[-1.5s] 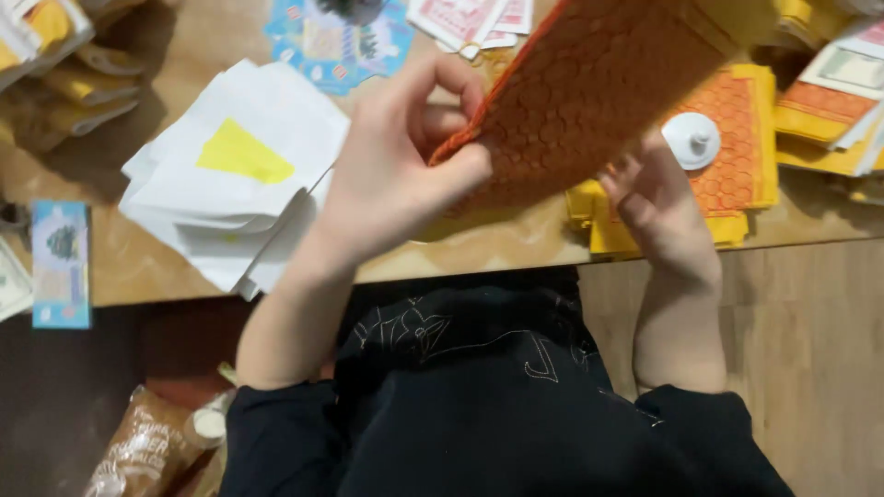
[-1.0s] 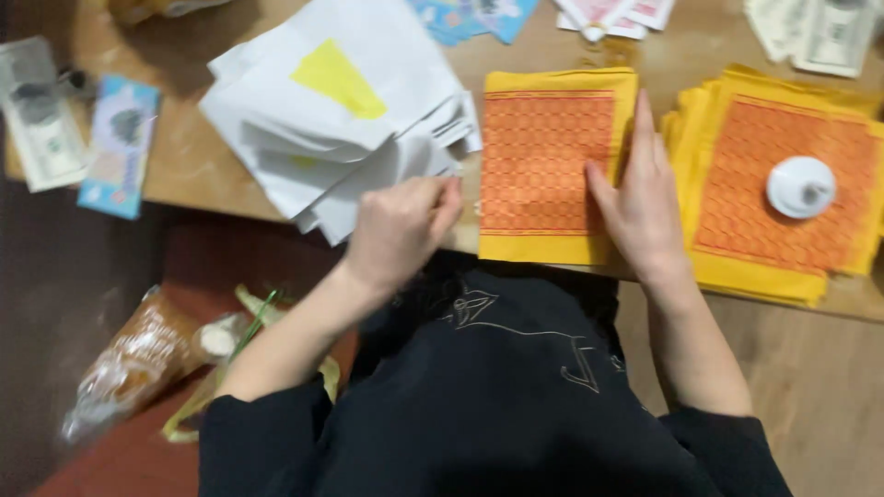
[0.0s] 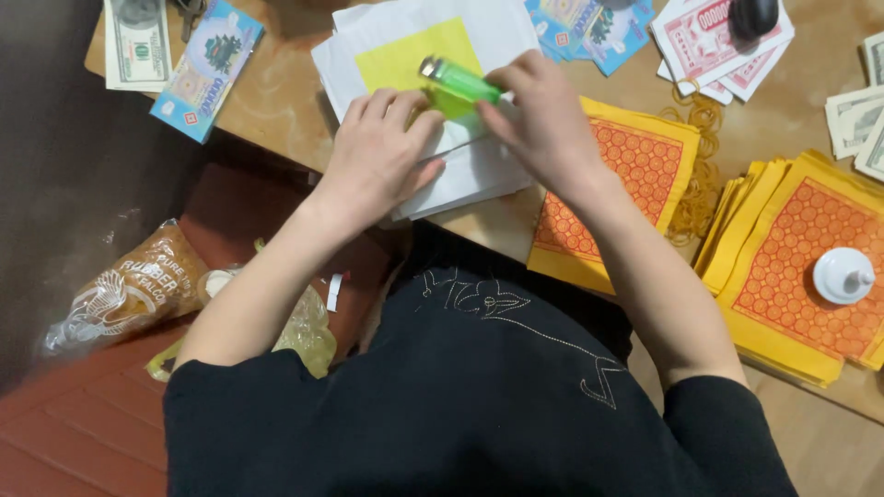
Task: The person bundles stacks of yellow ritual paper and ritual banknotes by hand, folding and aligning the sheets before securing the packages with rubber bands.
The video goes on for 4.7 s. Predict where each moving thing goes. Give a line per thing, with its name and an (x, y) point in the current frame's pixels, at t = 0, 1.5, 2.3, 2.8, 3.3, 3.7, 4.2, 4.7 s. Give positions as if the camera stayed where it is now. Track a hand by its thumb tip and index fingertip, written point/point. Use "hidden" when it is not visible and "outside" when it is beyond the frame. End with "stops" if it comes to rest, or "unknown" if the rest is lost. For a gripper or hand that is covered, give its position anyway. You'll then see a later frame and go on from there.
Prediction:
yellow and orange ritual paper stack: (622, 186) (622, 186) (622, 186) (548, 150) (745, 157) (754, 255) (705, 281) (706, 273)
white paper sheets with yellow square: (421, 76) (649, 244) (590, 195) (597, 200) (678, 220) (605, 276) (597, 298) (595, 309)
green lighter: (460, 80) (437, 116) stops
left hand: (436, 163)/(432, 120) (561, 240)/(582, 228) (544, 268)/(517, 270) (572, 253)/(576, 244) (559, 234)/(561, 174) (537, 238)/(530, 213) (535, 249)/(529, 220) (541, 287)/(560, 265)
right hand: (480, 107)/(487, 85) (735, 194)/(761, 162) (593, 116)/(598, 101) (603, 133)/(610, 109) (769, 218)/(790, 208) (679, 290)/(699, 288) (631, 310)/(673, 305) (647, 345)/(651, 302)

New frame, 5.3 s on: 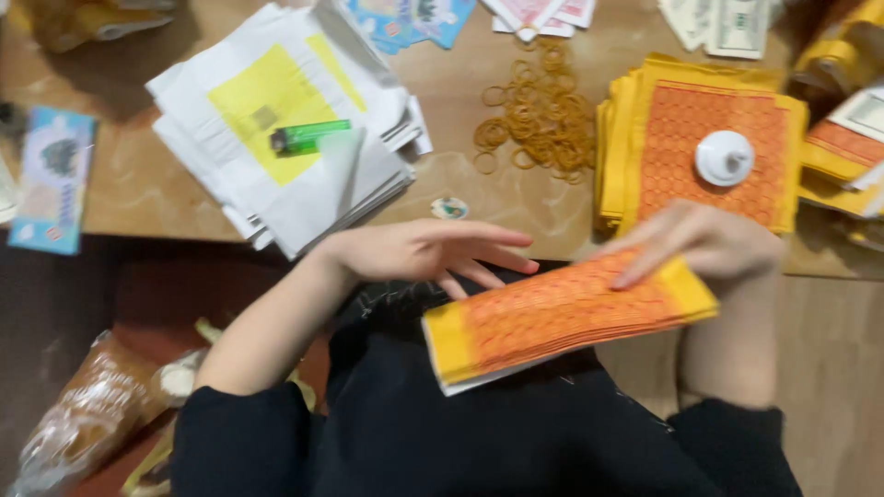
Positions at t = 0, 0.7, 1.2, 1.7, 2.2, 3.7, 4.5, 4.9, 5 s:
yellow and orange ritual paper stack: (569, 315) (549, 181) (535, 190) (459, 218) (470, 231) (560, 196) (585, 147) (544, 184) (543, 184)
white paper sheets with yellow square: (504, 373) (582, 173) (561, 192) (515, 231) (524, 237) (593, 119) (575, 94) (566, 81) (561, 87)
left hand: (462, 269)/(527, 245) (509, 146)/(524, 138) (503, 158)/(526, 138) (476, 174)/(517, 168) (489, 198)/(522, 188) (553, 200)/(540, 171) (550, 188)/(547, 152) (534, 105)/(556, 105) (540, 106)/(556, 93)
right hand: (657, 271)/(625, 267) (632, 134)/(581, 94) (610, 139)/(610, 78) (598, 155)/(592, 115) (597, 151)/(591, 115) (566, 151)/(546, 133) (623, 80)/(616, 58) (567, 126)/(591, 88) (559, 127)/(580, 97)

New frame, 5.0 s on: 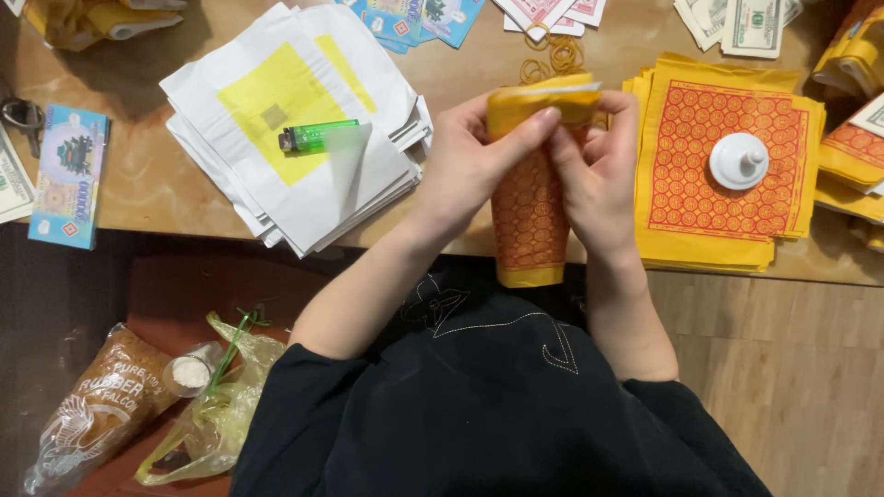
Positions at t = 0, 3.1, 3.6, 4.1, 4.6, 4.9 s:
yellow and orange ritual paper stack: (536, 186) (491, 103) (497, 96) (515, 96) (560, 99) (555, 100)
white paper sheets with yellow square: (559, 88) (539, 124) (541, 117) hidden hidden hidden
ritual hundred-dollar notes: (754, 25) outside (723, 11) (664, 54) (558, 130) (553, 125)
left hand: (537, 108)/(554, 94) (483, 127)/(488, 107) (485, 120)/(492, 101) (500, 113)/(504, 87) (527, 132)/(536, 100) (503, 111)/(532, 102)
right hand: (558, 129)/(581, 98) outside unknown

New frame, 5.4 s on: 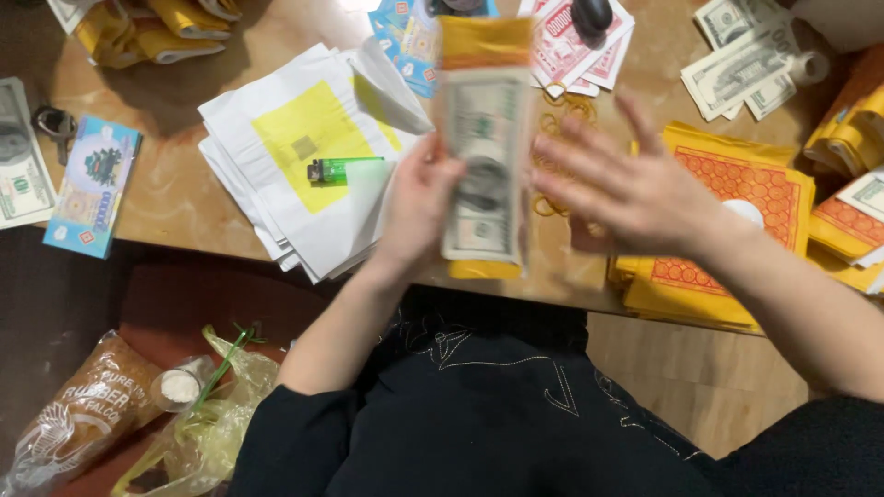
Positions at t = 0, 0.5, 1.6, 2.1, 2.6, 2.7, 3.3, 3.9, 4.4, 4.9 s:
yellow and orange ritual paper stack: (486, 145) (315, 123) (316, 116) (378, 109) (431, 91) (431, 98) (416, 118) (427, 123) (420, 122) (399, 117)
ritual hundred-dollar notes: (485, 166) (306, 127) (311, 121) (367, 119) (432, 131) (436, 134) (414, 151) (428, 150) (418, 146) (390, 143)
blue ritual banknotes: (412, 41) (424, 42) hidden (436, 68) hidden hidden hidden hidden hidden hidden
red and white ritual banknote: (577, 41) (577, 41) (577, 41) (577, 41) (577, 41) (577, 41) (572, 45) (568, 36) (595, 17) (586, 69)
black oval stone: (591, 17) (591, 17) (591, 17) (591, 17) (591, 17) (591, 17) (591, 17) (591, 17) (591, 17) (611, 50)
left hand: (463, 163)/(468, 145) (282, 134)/(295, 89) (289, 127)/(304, 86) (346, 122)/(371, 77) (410, 137)/(419, 93) (411, 139)/(419, 96) (396, 154)/(408, 111) (410, 147)/(423, 109) (403, 144)/(414, 103) (380, 143)/(395, 105)
right hand: (552, 228)/(520, 183) (452, 45)/(445, 35) unknown

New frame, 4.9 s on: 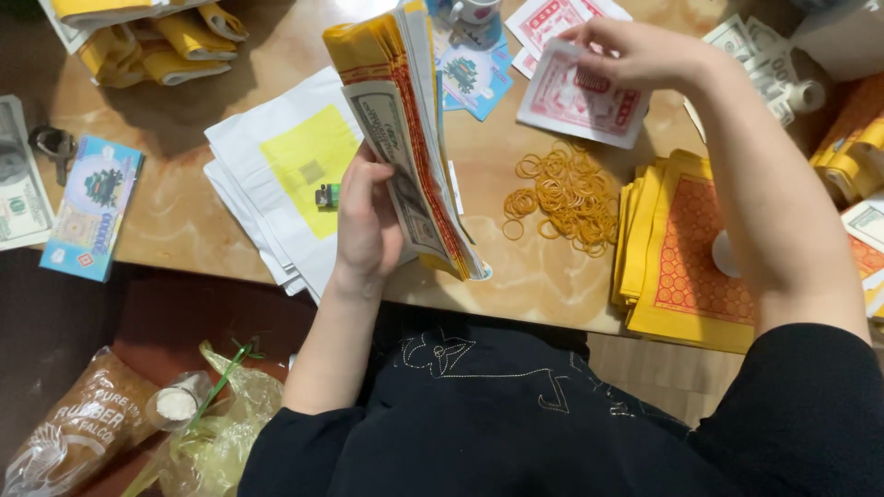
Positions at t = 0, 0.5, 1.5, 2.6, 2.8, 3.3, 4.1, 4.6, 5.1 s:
yellow and orange ritual paper stack: (403, 141) (416, 146) (481, 143) (503, 177) (519, 197) (533, 169) (587, 159) (516, 155) (464, 147)
ritual hundred-dollar notes: (394, 166) (405, 168) (480, 163) (488, 191) (501, 161) (522, 184) (578, 187) (514, 178) (467, 175)
red and white ritual banknote: (584, 94) (643, 164) (624, 174) (523, 196) (519, 221) (537, 205) (567, 204) (519, 183) (479, 186)
black oval stone: (606, 70) (629, 110) (570, 30) stops
left hand: (384, 166)/(399, 129) (393, 168)/(411, 131) (452, 160)/(451, 138) (474, 174)/(511, 144) (493, 190)/(528, 162) (507, 181)/(523, 133) (556, 188)/(539, 131) (493, 167)/(491, 139) (447, 168)/(461, 145)
right hand: (575, 58)/(569, 47) (628, 136)/(627, 136) (613, 121)/(599, 107) (554, 176)/(550, 89) (538, 200)/(550, 101) (565, 189)/(580, 143) (606, 175)/(583, 154) (625, 134)/(602, 117) (553, 117)/(557, 117)

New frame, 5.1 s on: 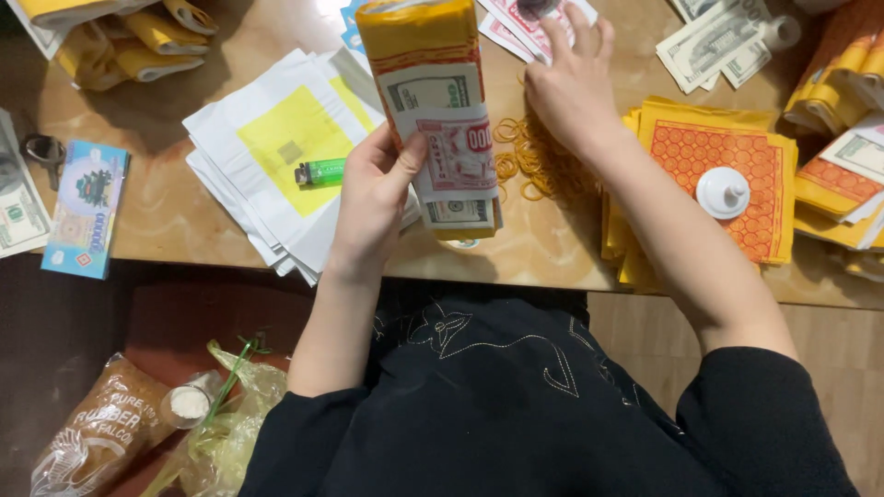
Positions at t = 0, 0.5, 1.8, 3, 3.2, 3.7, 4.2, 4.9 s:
yellow and orange ritual paper stack: (435, 117) (515, 168) (578, 201) (529, 115) (521, 105) (523, 191) (593, 111) (523, 105)
ritual hundred-dollar notes: (442, 145) (507, 201) (563, 227) hidden hidden hidden (565, 138) (519, 126)
red and white ritual banknote: (456, 155) (507, 215) (563, 238) hidden hidden (531, 129) (543, 162) (520, 140)
yellow rubber band: hidden hidden hidden (565, 168) (558, 166) (456, 206) (554, 162) (522, 147)
left hand: (420, 139)/(434, 116) (484, 193)/(501, 168) (537, 221)/(550, 200) (551, 179)/(542, 160) (549, 187)/(550, 160) (424, 245)/(517, 149) (482, 123)/(485, 66) (488, 101)/(514, 87)
right hand: (532, 85)/(537, 85) (525, 183)/(500, 127) (567, 204)/(563, 167) (550, 183)/(564, 162) (551, 171)/(564, 154) (533, 179)/(558, 169) (593, 148)/(604, 128) (549, 153)/(546, 143)

